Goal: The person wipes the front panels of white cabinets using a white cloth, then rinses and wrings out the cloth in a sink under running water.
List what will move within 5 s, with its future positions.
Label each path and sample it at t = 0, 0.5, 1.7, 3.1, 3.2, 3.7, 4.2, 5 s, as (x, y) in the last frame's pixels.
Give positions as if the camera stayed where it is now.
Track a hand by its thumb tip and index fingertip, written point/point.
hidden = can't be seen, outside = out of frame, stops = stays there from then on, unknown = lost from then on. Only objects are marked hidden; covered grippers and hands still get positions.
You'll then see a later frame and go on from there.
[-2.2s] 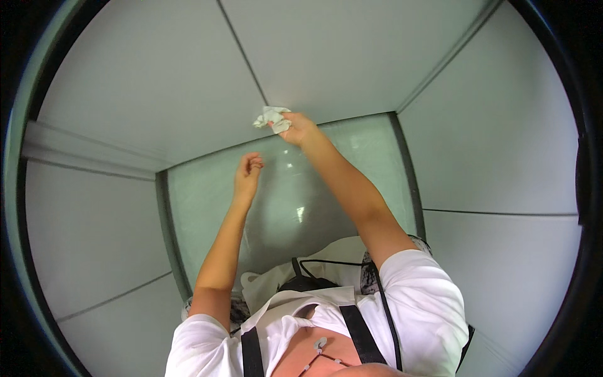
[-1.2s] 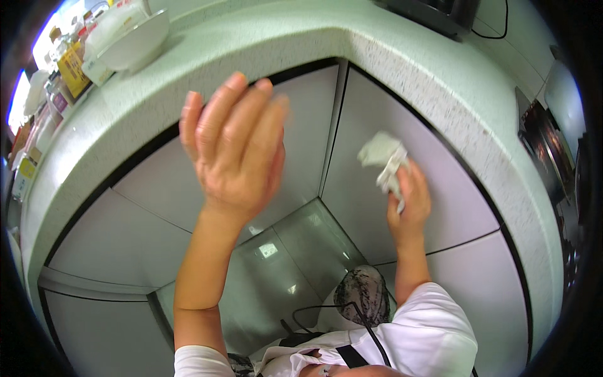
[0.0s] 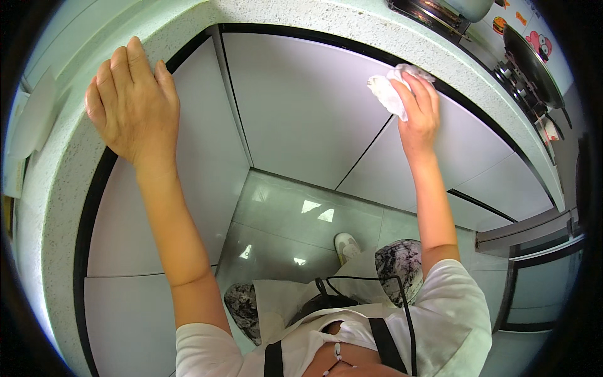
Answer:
white cloth: (394, 90) (282, 54) (333, 167) (331, 151) (343, 157) (341, 161) (262, 118) (274, 171)
left hand: (153, 65)/(134, 41) (152, 66)/(139, 43) (213, 168)/(214, 157) (221, 175)/(221, 168) (220, 176)/(220, 168) (221, 175)/(221, 170) (217, 174)/(218, 168) (240, 206)/(239, 204)
right hand: (402, 98)/(396, 84) (292, 56)/(282, 48) (337, 176)/(327, 169) (335, 168)/(327, 157) (343, 172)/(336, 162) (343, 172)/(335, 162) (275, 131)/(258, 116) (290, 179)/(276, 173)

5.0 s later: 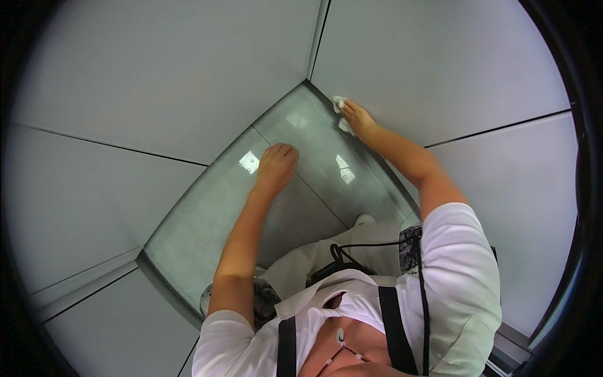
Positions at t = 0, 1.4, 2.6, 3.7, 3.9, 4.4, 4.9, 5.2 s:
white cloth: (342, 111) (374, 140) (457, 144) (347, 114) (308, 84) (355, 122) (422, 106) (421, 147)
left hand: (296, 155)/(297, 152) (299, 159)/(294, 149) (328, 169)/(327, 155) (308, 178)/(306, 169) (299, 181)/(296, 172) (310, 179)/(309, 172) (336, 192)/(336, 180) (337, 199)/(337, 186)
right hand: (356, 130)/(344, 114) (380, 152)/(369, 136) (457, 159)/(455, 137) (357, 134)/(345, 120) (324, 104)/(311, 91) (367, 140)/(364, 132) (417, 138)/(407, 118) (418, 160)/(410, 143)

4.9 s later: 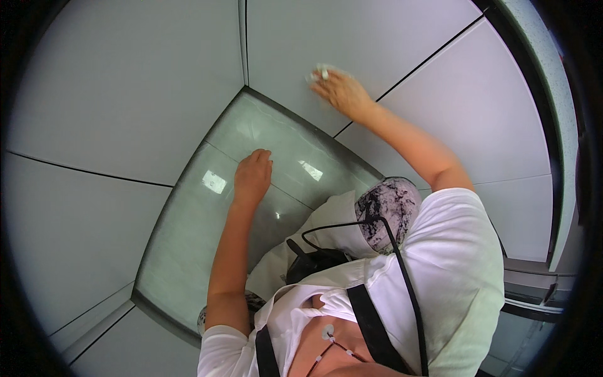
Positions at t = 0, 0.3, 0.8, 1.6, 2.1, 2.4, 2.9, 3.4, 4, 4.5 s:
white cloth: (324, 76) (345, 115) (384, 26) (378, 88) (379, 101) (451, 150) (441, 180) (480, 216) (448, 190) (468, 198)
left hand: (270, 161)/(268, 152) (267, 163)/(266, 153) (305, 125)/(307, 111) (317, 104)/(322, 88) (333, 121)/(336, 106) (356, 137)/(361, 123) (358, 149)/(362, 136) (354, 140)/(359, 127) (364, 138)/(367, 125) (361, 139)/(364, 125)
right hand: (331, 103)/(316, 90) (348, 127)/(335, 115) (383, 52)/(382, 46) (382, 104)/(376, 92) (385, 119)/(378, 110) (450, 163)/(451, 155) (440, 192)/(438, 187) (479, 219)/(486, 214) (450, 191)/(453, 187) (470, 192)/(476, 193)

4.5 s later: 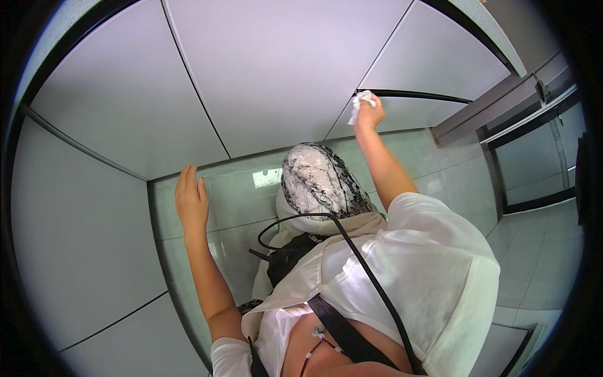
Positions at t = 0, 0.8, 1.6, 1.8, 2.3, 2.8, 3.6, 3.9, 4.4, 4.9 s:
white cloth: (362, 104) (182, 167) (231, 217) (245, 224) (258, 223) (67, 109) hidden hidden (28, 250) hidden
left hand: (199, 180)/(193, 167) (177, 191)/(170, 180) (215, 253)/(210, 246) (224, 255)/(220, 249) (262, 265)/(258, 262) (31, 230)/(37, 227) unknown
right hand: (359, 97)/(366, 92) (188, 155)/(175, 153) (219, 207)/(223, 211) (230, 215)/(236, 218) (260, 214)/(256, 213) (76, 90)/(66, 94) unknown

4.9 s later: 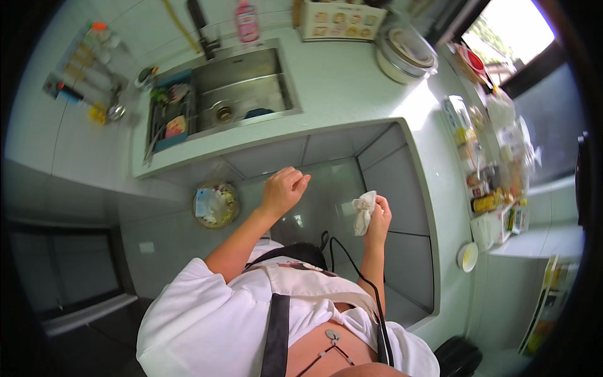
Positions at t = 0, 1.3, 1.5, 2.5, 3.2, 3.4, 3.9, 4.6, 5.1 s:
white cloth: (364, 210) (238, 49) (241, 53) (227, 68) (233, 61) (232, 63) (234, 61) (227, 52) (233, 43)
dark faucet lever: (215, 43) (215, 43) (225, 43) (205, 28) stops
left hand: (307, 175)/(296, 181) (203, 101)/(203, 102) (208, 96)/(207, 97) (210, 63)/(214, 66) (223, 50)/(231, 52) (217, 53)/(225, 58) (209, 51)/(219, 52) (214, 49)/(220, 49) (223, 81)/(225, 81)
right hand: (375, 202)/(372, 198) (239, 41)/(232, 35) (232, 37)/(233, 36) (236, 56)/(231, 58) (233, 53)/(238, 45) (239, 52)/(241, 52) (243, 47)/(245, 48) (234, 39)/(242, 41) (242, 20)/(242, 23)

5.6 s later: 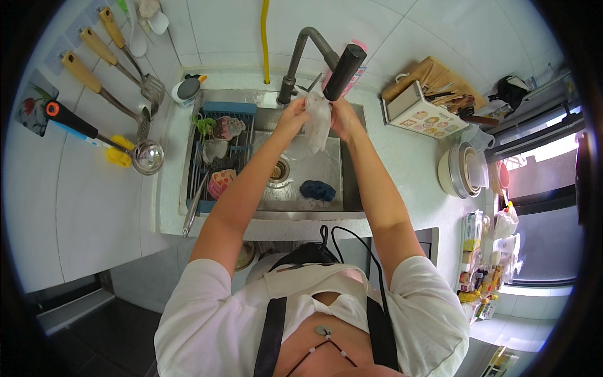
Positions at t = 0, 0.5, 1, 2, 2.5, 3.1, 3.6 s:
white cloth: (318, 121) (309, 124) (324, 130) (321, 128) (334, 134) (313, 129) (314, 129)
left hand: (307, 113)/(307, 100) (303, 103)/(300, 101) (294, 120)/(302, 120) (292, 107)/(287, 111) (297, 102)/(300, 93) (313, 111)/(308, 102) (310, 113)/(312, 111)
right hand: (328, 91)/(320, 91) (328, 102)/(327, 106) (338, 92)/(332, 94) (351, 124)/(349, 128) (346, 108)/(346, 112) (322, 106)/(323, 106) (321, 102)/(320, 100)

